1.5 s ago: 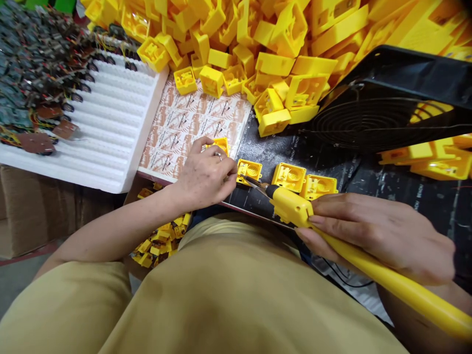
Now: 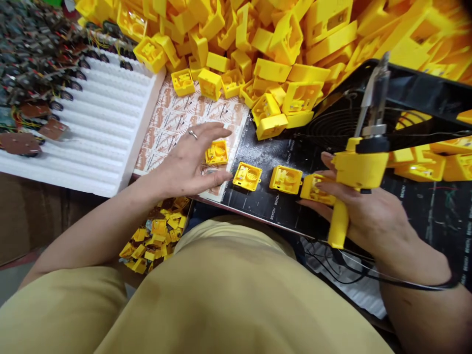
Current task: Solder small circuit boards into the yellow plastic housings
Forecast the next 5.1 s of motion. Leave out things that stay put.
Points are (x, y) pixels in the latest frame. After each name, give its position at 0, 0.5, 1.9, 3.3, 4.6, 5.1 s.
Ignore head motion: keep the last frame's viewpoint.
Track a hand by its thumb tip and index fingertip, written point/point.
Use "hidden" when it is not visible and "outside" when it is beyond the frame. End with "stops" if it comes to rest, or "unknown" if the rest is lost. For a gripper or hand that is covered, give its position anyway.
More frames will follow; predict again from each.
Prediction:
yellow soldering gun: (360, 169) (311, 158) (306, 156) (311, 160) hidden hidden
yellow plastic housing: (217, 153) (165, 199) hidden hidden hidden hidden
yellow plastic housing: (247, 177) (182, 196) hidden hidden hidden hidden
yellow plastic housing: (286, 180) (281, 177) (256, 170) (257, 176) hidden hidden
yellow plastic housing: (317, 189) hidden (280, 175) (282, 184) hidden hidden
yellow plastic housing: (183, 83) (183, 83) (220, 138) (218, 171) (230, 177) (230, 177)
left hand: (232, 180)/(236, 141) (188, 210)/(189, 181) (248, 180)/(254, 169) (218, 165)/(216, 168) (61, 108)/(23, 68) (65, 93)/(41, 62)
right hand: (301, 198)/(303, 185) (279, 189)/(278, 177) (277, 191)/(279, 172) (280, 196)/(281, 178) unknown

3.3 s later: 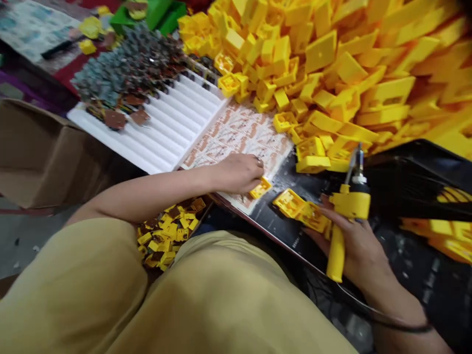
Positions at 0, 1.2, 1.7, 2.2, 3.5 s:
yellow soldering gun: (351, 205) hidden hidden hidden (365, 202)
yellow plastic housing: (290, 204) hidden hidden hidden (328, 214)
yellow plastic housing: (260, 187) (273, 195) stops
bunch of small wired circuit boards: hidden hidden hidden (155, 41) (259, 142)
left hand: (260, 182)/(254, 184) (154, 102)/(145, 70) (162, 92)/(156, 69) (167, 37)/(158, 26) (246, 182)/(249, 173)

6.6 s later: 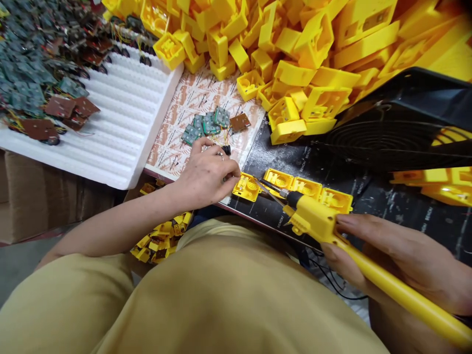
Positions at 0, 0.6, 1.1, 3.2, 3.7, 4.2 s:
yellow soldering gun: (313, 218) (292, 215) (307, 221) (348, 211) (352, 178) (308, 166)
bunch of small wired circuit boards: (207, 125) (207, 125) (207, 125) (207, 125) (222, 128) (218, 130)
small green circuit board: (216, 180) (216, 180) (216, 180) (216, 180) (216, 180) (243, 182)
left hand: (237, 174)/(234, 179) (236, 176)/(233, 178) (238, 177)/(233, 179) (236, 189)/(227, 187) (242, 126)/(237, 120) (228, 177)/(248, 180)
right hand: (325, 235)/(348, 211) (305, 238)/(312, 243) (318, 241)/(323, 247) (331, 260)/(381, 218) (315, 213)/(324, 187) (272, 199)/(275, 184)

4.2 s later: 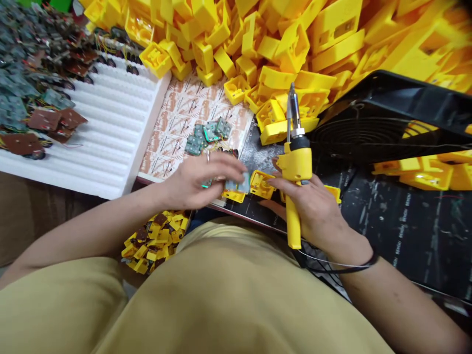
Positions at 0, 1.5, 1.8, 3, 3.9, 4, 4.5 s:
yellow soldering gun: (296, 163) (338, 217) (313, 214) (340, 219) (322, 224) (317, 224) (385, 197)
yellow plastic housing: (235, 193) (206, 196) stops
left hand: (222, 180)/(241, 181) (250, 175)/(245, 177) (252, 174)/(246, 175) (251, 174)/(247, 177) (256, 182)/(244, 182) stops
right hand: (266, 198)/(268, 183) (341, 241)/(371, 217) (317, 234)/(327, 239) (344, 242)/(361, 227) (325, 249)/(342, 249) (329, 250)/(345, 252) (340, 232)/(340, 216)

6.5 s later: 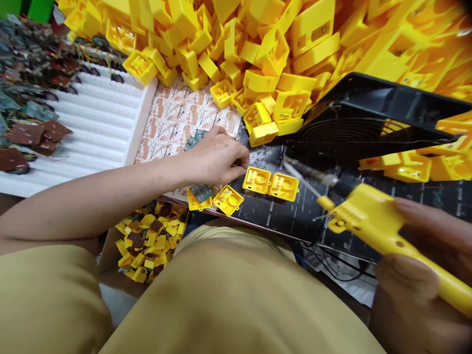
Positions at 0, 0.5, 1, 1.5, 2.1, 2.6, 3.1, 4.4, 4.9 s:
yellow soldering gun: hidden (312, 220) (328, 219) (307, 216) (332, 209) (337, 207) (315, 210) (319, 210) (347, 209)
left hand: (240, 168)/(238, 173) (246, 174)/(238, 179) (246, 174)/(238, 177) (248, 173)/(238, 177) (248, 176)/(243, 176) (253, 174)/(249, 173) (246, 170)/(241, 172) stops

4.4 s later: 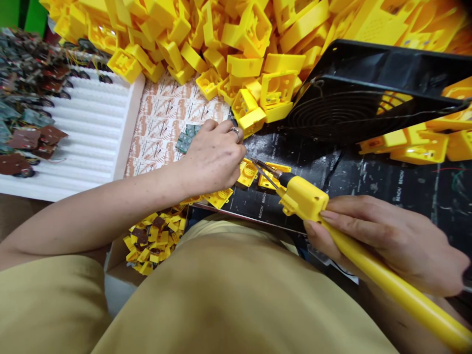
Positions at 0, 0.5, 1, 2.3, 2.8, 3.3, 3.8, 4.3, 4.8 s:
yellow soldering gun: (304, 199) (331, 196) (314, 169) (288, 201) (273, 194) (308, 198) (310, 154) (288, 172) (292, 159)
yellow plastic housing: (246, 172) (247, 172) (244, 172) (239, 167) (241, 167) (242, 167) (233, 166) stops
yellow plastic housing: (274, 176) (274, 176) (274, 176) (274, 176) (274, 176) (274, 176) (272, 177) (255, 192) (253, 183)
bunch of small wired circuit boards: (187, 139) (187, 139) (187, 139) (187, 139) (187, 139) (187, 139) (192, 139) (198, 139) (195, 109)
left hand: (235, 163)/(230, 164) (236, 163)/(230, 163) (237, 161)/(235, 164) (231, 156)/(226, 156) (232, 154)/(227, 159) (231, 156)/(226, 161) (213, 161)/(213, 162) (200, 155)/(201, 147) (187, 98)/(191, 73)
right hand: (308, 217)/(317, 221) (319, 227)/(360, 192) (279, 208)/(278, 193) (286, 221)/(298, 201) (276, 218)/(285, 219) (311, 222)/(318, 207) (281, 197)/(278, 183) (262, 207)/(255, 191) (259, 199)/(257, 179)

